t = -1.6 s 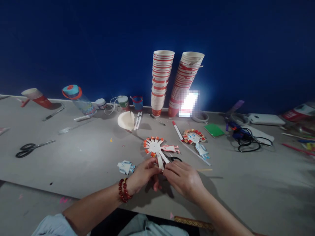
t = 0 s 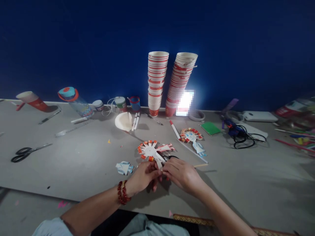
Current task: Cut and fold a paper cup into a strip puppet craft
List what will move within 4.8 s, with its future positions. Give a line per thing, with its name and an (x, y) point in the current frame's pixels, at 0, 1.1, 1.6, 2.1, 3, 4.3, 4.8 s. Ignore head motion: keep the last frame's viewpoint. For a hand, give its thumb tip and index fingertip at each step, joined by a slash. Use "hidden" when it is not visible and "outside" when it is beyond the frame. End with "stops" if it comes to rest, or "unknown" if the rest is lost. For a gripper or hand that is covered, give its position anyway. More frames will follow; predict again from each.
red and white paper cup puppet with curled strips: (151, 151) (155, 151) (157, 151) (158, 152) (159, 153) (159, 151) (161, 150)
thin wooden stick: (198, 166) (200, 170) (202, 173) (203, 177) stops
left hand: (165, 170)/(160, 174) (163, 166)/(160, 177) (162, 165)/(160, 175) stops

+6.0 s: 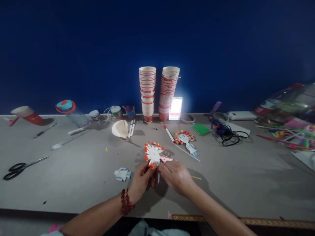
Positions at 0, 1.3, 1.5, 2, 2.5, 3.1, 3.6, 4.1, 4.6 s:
thin wooden stick: (195, 178) (208, 177) (225, 186) (178, 161) (154, 173) (160, 171) (193, 163) (191, 164) (192, 168)
left hand: (157, 165)/(157, 171) (154, 159)/(154, 165) (157, 162)/(154, 164) (155, 163)/(152, 165) (159, 171)/(160, 173) (157, 162)/(159, 167) (162, 170)/(162, 165) (160, 168)/(163, 163) (161, 169)/(164, 166)
right hand: (160, 168)/(162, 175) (170, 166)/(170, 168) (180, 160)/(178, 161) (182, 162)/(179, 161) (166, 174)/(157, 170) (167, 170)/(164, 171) (164, 171)/(162, 172) (162, 172)/(161, 174) (162, 171)/(161, 174)

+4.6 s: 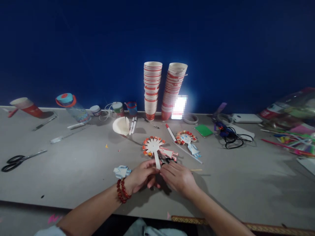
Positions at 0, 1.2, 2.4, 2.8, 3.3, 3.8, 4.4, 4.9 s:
left hand: (162, 169)/(165, 166) (161, 169)/(165, 164) (161, 167)/(159, 175) (163, 170)/(160, 177) (162, 167)/(160, 175) (161, 166)/(159, 175) (161, 167)/(160, 176) (160, 165)/(157, 174)

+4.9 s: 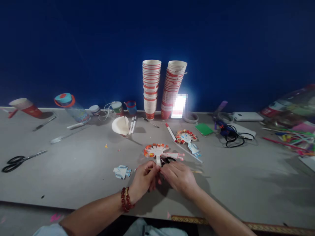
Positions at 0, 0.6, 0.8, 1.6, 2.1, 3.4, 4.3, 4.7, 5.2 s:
thin wooden stick: (196, 171) (198, 175) (198, 174) (198, 174) (199, 176) (197, 178) (197, 178) (199, 179) (198, 181)

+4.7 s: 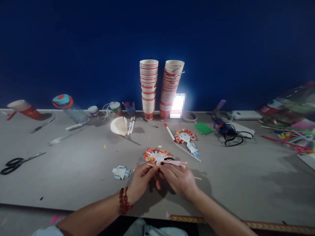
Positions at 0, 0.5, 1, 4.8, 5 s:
red and white paper cup puppet with curled strips: (158, 157) (158, 157) (158, 155) (162, 151) (163, 153)
thin wooden stick: (197, 178) (196, 181) (198, 179) (186, 170) (186, 170)
left hand: (158, 166)/(160, 171) (159, 167)/(157, 173) (157, 164)/(160, 168) (163, 155)/(161, 154) (164, 157)/(162, 156)
right hand: (164, 169)/(161, 169) (165, 171)/(158, 171) (164, 170)/(161, 170) (171, 140)/(170, 135) (167, 144)/(168, 139)

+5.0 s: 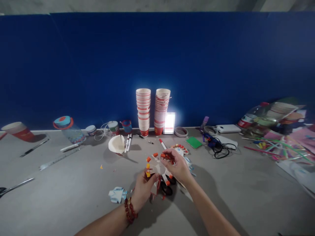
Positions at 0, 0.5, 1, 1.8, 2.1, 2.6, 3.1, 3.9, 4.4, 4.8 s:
red and white paper cup puppet with curled strips: (159, 169) (159, 175) (158, 173) (157, 165) (158, 166) (159, 167) (159, 167) (155, 163) (155, 163) (139, 157)
left hand: (160, 172)/(158, 172) (162, 177)/(162, 178) (162, 177)/(161, 175) (159, 172)/(158, 170) (160, 174)/(159, 169) (161, 175)/(160, 172) (159, 171)/(156, 174) (156, 167)/(153, 168) (156, 167)/(153, 165) (142, 163)/(142, 164)
right hand: (162, 159)/(163, 155) (161, 162)/(161, 159) (164, 162)/(164, 162) (166, 160)/(173, 142) (165, 163)/(170, 144) (162, 164)/(172, 146) (178, 151)/(181, 139) (166, 157)/(169, 148) (166, 156)/(166, 150) (167, 169)/(166, 162)

